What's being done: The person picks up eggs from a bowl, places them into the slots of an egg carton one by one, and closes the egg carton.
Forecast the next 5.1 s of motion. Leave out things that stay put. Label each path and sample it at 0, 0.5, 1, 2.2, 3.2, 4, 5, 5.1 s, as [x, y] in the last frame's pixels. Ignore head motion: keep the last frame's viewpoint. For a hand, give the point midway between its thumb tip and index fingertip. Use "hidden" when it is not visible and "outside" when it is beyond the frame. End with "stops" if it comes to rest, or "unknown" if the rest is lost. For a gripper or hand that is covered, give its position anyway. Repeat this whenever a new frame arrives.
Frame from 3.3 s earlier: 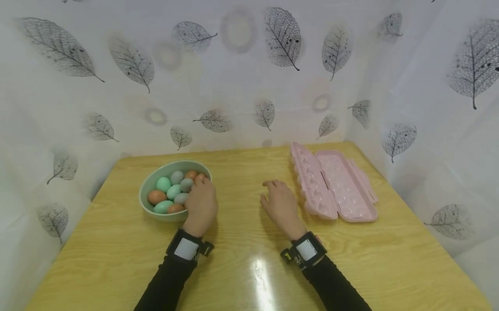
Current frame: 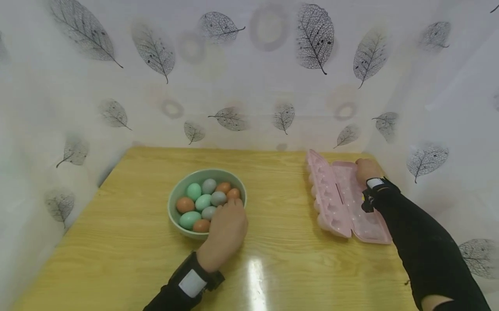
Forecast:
pink egg carton: [345, 197] [344, 203] [338, 205] [318, 221] [317, 223] [311, 221] stops
right hand: [361, 165] [360, 168] [352, 165] [340, 168] [338, 188] [334, 170] stops

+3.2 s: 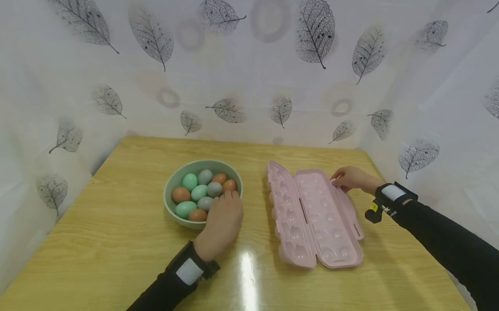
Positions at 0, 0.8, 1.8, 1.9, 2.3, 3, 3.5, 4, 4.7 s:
left hand: [234, 204] [234, 205] [235, 205] [235, 205] [234, 205] [220, 187] [219, 190] stops
right hand: [333, 182] [330, 165] stops

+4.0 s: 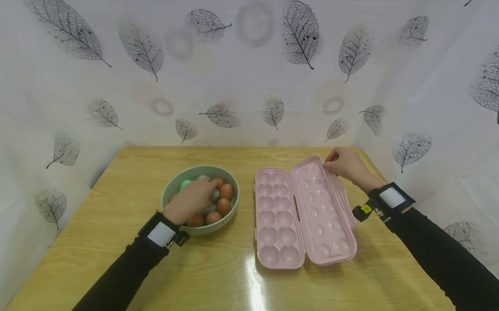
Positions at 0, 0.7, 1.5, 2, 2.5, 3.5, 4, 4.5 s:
grey egg: [214, 194] [212, 193] [213, 192] [224, 177] [248, 169] hidden hidden [269, 176]
left hand: [216, 197] [212, 196] [215, 195] [227, 182] [252, 170] [268, 175] stops

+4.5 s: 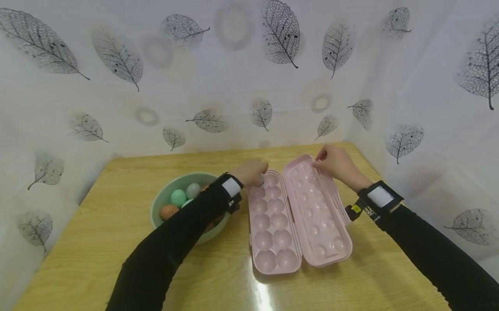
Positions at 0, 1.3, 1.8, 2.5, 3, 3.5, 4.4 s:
brown egg: [206, 188] [206, 188] [206, 188] [211, 193] [210, 193] [209, 192] [212, 174]
left hand: [261, 177] [211, 183] [210, 195] [213, 204] [212, 202] [211, 200] [213, 179]

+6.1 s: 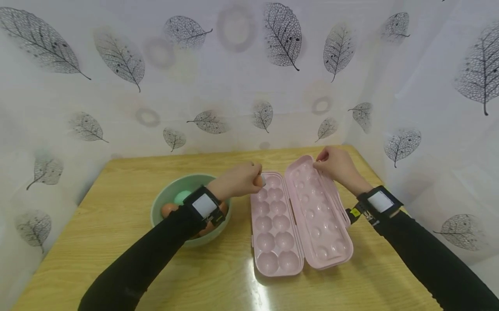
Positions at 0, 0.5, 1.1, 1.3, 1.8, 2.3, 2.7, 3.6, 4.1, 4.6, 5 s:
brown egg: [258, 181] [269, 179] [276, 178] [277, 179] hidden hidden hidden [271, 179] stops
left hand: [258, 184] [267, 179] [276, 176] [276, 177] [277, 177] [277, 177] [274, 177] [255, 180] stops

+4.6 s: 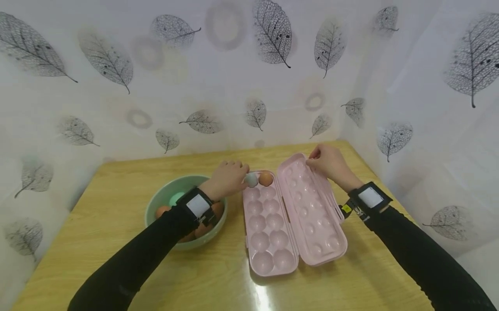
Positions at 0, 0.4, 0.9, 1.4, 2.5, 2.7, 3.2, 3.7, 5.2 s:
grey egg: hidden hidden hidden hidden hidden [204, 192] [202, 189] [204, 182] [231, 178]
left hand: [246, 180] [246, 179] [240, 176] [215, 175] unknown

